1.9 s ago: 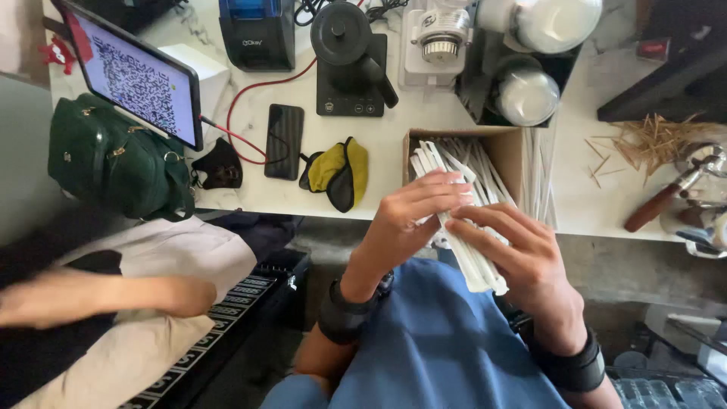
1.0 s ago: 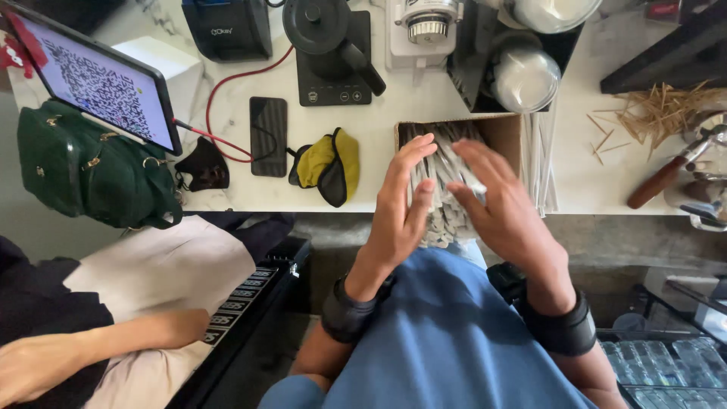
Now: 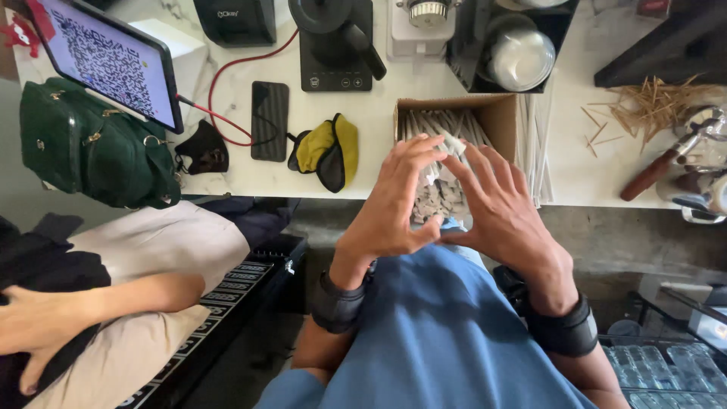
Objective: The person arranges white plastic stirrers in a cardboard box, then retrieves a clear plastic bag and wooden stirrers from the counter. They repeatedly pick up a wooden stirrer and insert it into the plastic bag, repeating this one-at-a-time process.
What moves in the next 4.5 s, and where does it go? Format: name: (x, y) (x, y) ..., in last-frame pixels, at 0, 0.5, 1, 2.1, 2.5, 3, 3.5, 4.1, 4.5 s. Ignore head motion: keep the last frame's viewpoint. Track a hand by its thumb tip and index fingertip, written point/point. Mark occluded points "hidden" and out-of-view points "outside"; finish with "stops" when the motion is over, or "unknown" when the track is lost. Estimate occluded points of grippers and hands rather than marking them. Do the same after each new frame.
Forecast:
small bunch of white wrapped stirrers: (535, 148) (535, 148) (535, 148) (535, 148) (512, 123) (504, 140) (555, 119) (618, 160) (469, 127)
single white wrapped stirrer: hidden hidden hidden hidden hidden hidden hidden (706, 136) (697, 185)
left hand: (437, 214)/(441, 154) (434, 200)/(454, 154) (441, 191)/(453, 156) (527, 230)/(537, 224) (544, 182)/(548, 170) (503, 157)/(493, 154) (578, 155)/(569, 153) (634, 207)/(639, 180) (524, 180)/(525, 165)
right hand: (441, 239)/(447, 152) (447, 211)/(454, 145) (450, 199)/(461, 148) (557, 177)/(550, 167) (518, 174)/(520, 159) (502, 177)/(509, 169) (568, 189)/(579, 161) (653, 184)/(653, 174) outside/(696, 171)

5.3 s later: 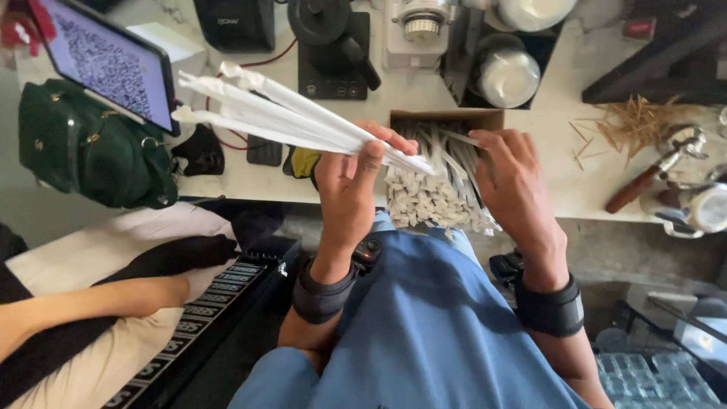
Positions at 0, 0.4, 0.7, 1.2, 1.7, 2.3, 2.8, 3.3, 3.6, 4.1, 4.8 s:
small bunch of white wrapped stirrers: (301, 119) (330, 113) (336, 127) (450, 192) (352, 225) (348, 203) (349, 195) (348, 194) (364, 177) (321, 195) (417, 194)
single white wrapped stirrer: (459, 137) (475, 147) (501, 163) hidden hidden hidden hidden hidden hidden hidden hidden
single white wrapped stirrer: hidden hidden hidden (474, 172) (621, 243) (509, 169) (471, 152) hidden hidden hidden hidden
left hand: (379, 140)/(392, 137) (398, 140)/(411, 137) (400, 151)/(415, 148) (456, 195)/(474, 184) (432, 191)/(441, 183) (413, 183)/(420, 170) (411, 183)/(418, 170) (408, 183)/(417, 170) (418, 175)/(427, 165) (383, 175)/(389, 164) (461, 189)/(462, 181)
right hand: (481, 165)/(475, 137) (496, 160)/(504, 157) (507, 185)/(515, 181) (498, 217)/(507, 182) (574, 214)/(595, 206) (503, 169)/(503, 155) (518, 153)/(520, 133) (485, 183)/(480, 154) (472, 172)/(476, 155) (457, 166)/(446, 149) (474, 212)/(487, 174)

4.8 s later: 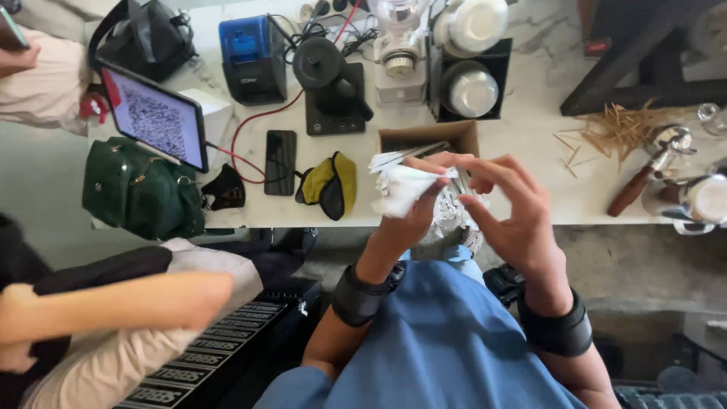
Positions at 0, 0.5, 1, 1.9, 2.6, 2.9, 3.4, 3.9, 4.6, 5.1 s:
brown cardboard box: (429, 170) (429, 170) (429, 170) (429, 170) (438, 169) (447, 167) (459, 162) (462, 172) (445, 187) (445, 187)
large bunch of white wrapped stirrers: (441, 204) (441, 204) (441, 204) (441, 204) (437, 188) (441, 183) (459, 179) (461, 191) (452, 201) (448, 177)
small bunch of white wrapped stirrers: (409, 187) (480, 197) (453, 168) hidden hidden hidden hidden hidden hidden hidden
left hand: (446, 178)/(446, 171) (461, 190)/(472, 160) (457, 174)/(460, 164) (415, 173)/(419, 157) (396, 163)/(386, 152) (392, 163)/(383, 148) (412, 172)/(411, 159) (410, 160)/(397, 131) (462, 247)/(451, 166) (465, 178)/(446, 154)
right hand: (458, 197)/(464, 161) (471, 195)/(468, 175) (465, 173)/(463, 160) (478, 177)/(467, 167) (489, 170)/(493, 170) (510, 171)/(515, 174) (529, 159)/(524, 175) (524, 170)/(523, 155) (452, 235)/(469, 168) (446, 195)/(449, 158)

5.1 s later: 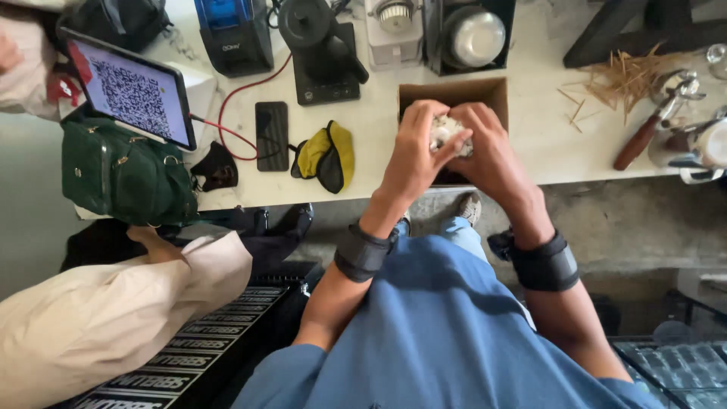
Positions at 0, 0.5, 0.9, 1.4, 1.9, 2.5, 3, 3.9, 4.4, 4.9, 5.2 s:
brown cardboard box: (453, 131) (453, 131) (453, 131) (453, 131) (453, 131) (580, 134) (565, 127) (538, 121) stops
large bunch of white wrapped stirrers: (450, 134) (443, 155) (434, 160) (431, 156) (428, 148) (524, 170) (534, 138) (544, 129) stops
left hand: (468, 134)/(446, 110) (412, 135)/(415, 109) (414, 145)/(408, 103) (437, 146)/(426, 125) (361, 132)/(361, 115) (478, 166)/(472, 125) (489, 141)/(471, 135) outside outside (587, 32)/(556, 13) (564, 46)/(532, 24)
right hand: (448, 155)/(449, 115) (465, 168)/(480, 109) (425, 202)/(441, 133) (429, 173)/(428, 135) (492, 129)/(499, 113) (595, 156)/(598, 127) (600, 142)/(581, 132) (669, 92)/(643, 100) outside/(715, 18) (538, 17)/(533, 10) (532, 11)/(524, 3)

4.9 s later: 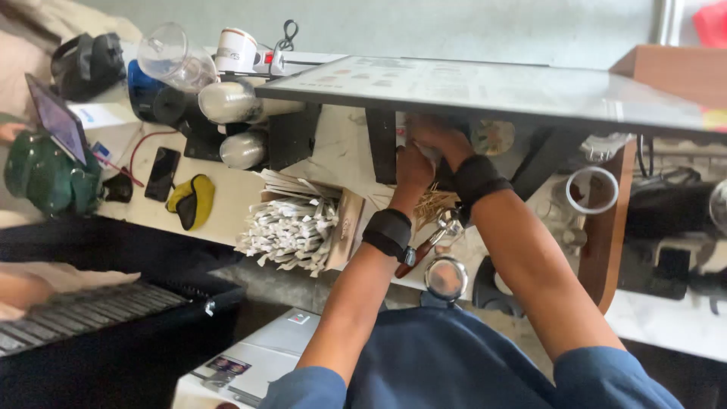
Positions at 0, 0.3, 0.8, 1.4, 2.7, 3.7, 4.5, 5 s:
clear plastic container: hidden hidden hidden hidden (375, 238) (329, 280) (403, 249) (397, 249)
small clear plastic lid: hidden hidden hidden hidden (437, 245) hidden (372, 260) hidden
left hand: (432, 159)/(410, 137) (422, 164)/(399, 140) (430, 165)/(405, 154) (445, 158)/(428, 140) (373, 266)/(355, 225) (328, 302)/(311, 265) (385, 291)/(387, 265) (387, 300)/(388, 269)
right hand: (409, 135)/(409, 128) (403, 129)/(401, 121) (412, 132)/(410, 119) (433, 139)/(438, 124) (424, 264)/(454, 231) (371, 262)/(374, 247) (394, 267)/(425, 252) (391, 258)/(418, 244)

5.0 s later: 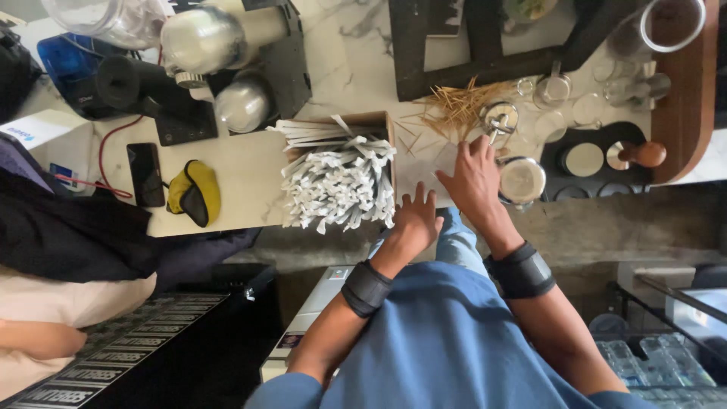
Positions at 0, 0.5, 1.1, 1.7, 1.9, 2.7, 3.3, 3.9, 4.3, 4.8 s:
brown cardboard box: (343, 162) (343, 162) (349, 151) (340, 95) (331, 81) (344, 73) (333, 72) (334, 85) stops
large bunch of white wrapped stirrers: (338, 182) (338, 182) (332, 169) (327, 116) (325, 92) (335, 49) (321, 47) (325, 66) stops
clear plastic container: (441, 162) hidden hidden hidden hidden hidden hidden (416, 175) (434, 181) (407, 169)
left hand: (441, 222)/(430, 191) (442, 222)/(439, 205) (390, 231)/(386, 227) (333, 187)/(325, 168) (337, 180)/(328, 159) (339, 138)/(292, 108) (328, 141)/(278, 107) (406, 196)/(402, 171) (425, 208)/(422, 176) (382, 187)/(377, 161)
right hand: (438, 174)/(463, 147) (403, 131)/(396, 102) (392, 117)/(388, 104) (384, 54)/(379, 44) (381, 33)/(381, 24) (393, 66)/(385, 66) (386, 72)/(383, 91) (434, 163)/(432, 153) (438, 186)/(449, 162) (407, 180)/(423, 147)

